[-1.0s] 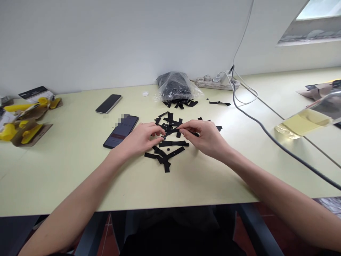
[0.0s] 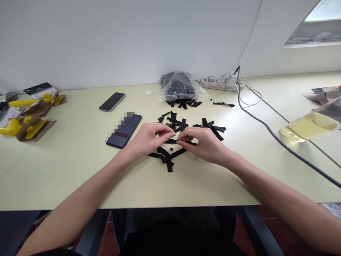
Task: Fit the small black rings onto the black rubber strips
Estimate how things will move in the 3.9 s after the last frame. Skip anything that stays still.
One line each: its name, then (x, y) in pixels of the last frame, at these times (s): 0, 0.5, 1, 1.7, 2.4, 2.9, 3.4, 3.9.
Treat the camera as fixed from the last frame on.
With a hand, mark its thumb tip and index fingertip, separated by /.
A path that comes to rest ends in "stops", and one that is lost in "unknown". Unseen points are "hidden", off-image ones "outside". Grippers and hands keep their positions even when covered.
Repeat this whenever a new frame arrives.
black rubber strip: (181, 142) (184, 135) (185, 134) (186, 136) (182, 137) stops
left hand: (174, 133)/(174, 136) (181, 139)/(182, 136) (179, 134)/(178, 136) (178, 136)/(177, 138) (162, 128)/(167, 124) (161, 125)/(163, 126) (165, 128)/(164, 133) (163, 132)/(162, 135)
right hand: (179, 142)/(180, 144) (181, 136)/(181, 139) (181, 135)/(180, 137) (182, 136)/(180, 140) (182, 137)/(182, 140) (183, 137)/(182, 141) (183, 137)/(181, 140) (184, 136)/(184, 139)

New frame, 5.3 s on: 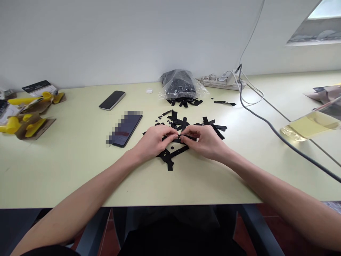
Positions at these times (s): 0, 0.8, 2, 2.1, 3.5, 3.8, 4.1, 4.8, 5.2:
black rubber strip: (184, 137) (184, 136) (197, 131) (195, 132) hidden hidden hidden hidden hidden
black rubber strip: hidden hidden (174, 130) (175, 130) (180, 133) (180, 131) (180, 130) (179, 136) (183, 134)
left hand: (176, 135)/(179, 138) (177, 135)/(180, 138) (176, 134)/(177, 127) (176, 134)/(176, 126) (177, 135)/(181, 130) (174, 131)/(176, 125) (166, 125)/(170, 119) (169, 130)/(169, 132) (180, 131)/(181, 136)
right hand: (181, 137)/(180, 140) (182, 137)/(180, 140) (195, 121)/(198, 122) (193, 123)/(195, 124) (182, 135)/(178, 134) (184, 133)/(179, 138) (185, 132)/(182, 135) (182, 136)/(179, 139) (181, 135)/(180, 138)

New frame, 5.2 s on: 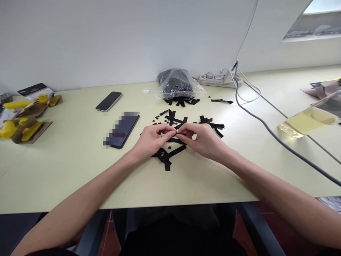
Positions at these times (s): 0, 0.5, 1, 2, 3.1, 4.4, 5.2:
left hand: (176, 131)/(177, 135) (178, 135)/(180, 133) (175, 132)/(177, 135) (161, 126)/(167, 126) (163, 134)/(158, 138) (174, 135)/(178, 134) (174, 138)/(175, 141)

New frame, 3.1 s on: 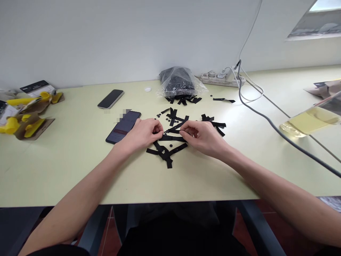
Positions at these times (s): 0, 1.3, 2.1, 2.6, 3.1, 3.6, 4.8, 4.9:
black rubber strip: (178, 132) (180, 134) (180, 136) (181, 135) (195, 126) (197, 125) hidden hidden
black rubber strip: hidden hidden hidden (156, 134) (156, 134) (156, 134) (181, 128) (182, 128)
left hand: (164, 132)/(160, 136) (176, 133)/(179, 132) (176, 136)/(177, 139) (157, 114)/(155, 112) (156, 119)/(153, 119) (157, 126)/(149, 130) (182, 134)/(180, 137) (179, 131)/(179, 134)
right hand: (181, 133)/(182, 137) (179, 136)/(179, 141) (179, 137)/(179, 141) (181, 135)/(181, 139) (199, 127)/(204, 131) (198, 115)/(204, 117) (177, 130)/(181, 132) (178, 131)/(182, 132)

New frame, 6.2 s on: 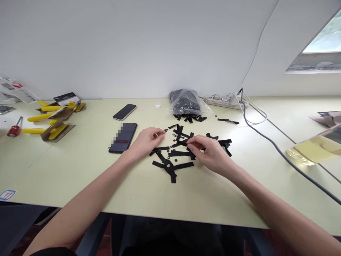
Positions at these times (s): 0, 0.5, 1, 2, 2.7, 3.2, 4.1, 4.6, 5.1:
black rubber strip: (185, 144) (184, 145) (183, 148) (185, 151) (186, 146) (186, 145) (185, 146) stops
left hand: (165, 135)/(167, 134) (173, 142)/(177, 139) (171, 140)/(173, 141) (174, 145)/(174, 148) (179, 149)/(186, 146) (184, 147)/(184, 147) (183, 146)/(184, 148) (175, 153)/(176, 154) (173, 146)/(173, 148)
right hand: (189, 145)/(187, 148) (187, 147)/(184, 149) (186, 149)/(183, 151) (185, 150)/(182, 152) (185, 147)/(186, 151) stops

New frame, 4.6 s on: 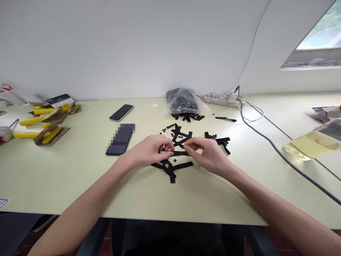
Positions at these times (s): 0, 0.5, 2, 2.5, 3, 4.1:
black rubber strip: (183, 146) (182, 146) (183, 147) (184, 149) (196, 144) hidden
black rubber strip: hidden hidden hidden hidden (163, 150) (175, 146)
left hand: (173, 153)/(175, 154) (171, 146)/(171, 148) (180, 148)/(183, 146) (180, 149)/(181, 153) (166, 141)/(167, 145) (175, 145)/(177, 146)
right hand: (185, 147)/(183, 150) (185, 147)/(184, 150) (182, 148)/(182, 153) (184, 150)/(183, 154) (200, 142)/(200, 146) (182, 150)/(180, 136)

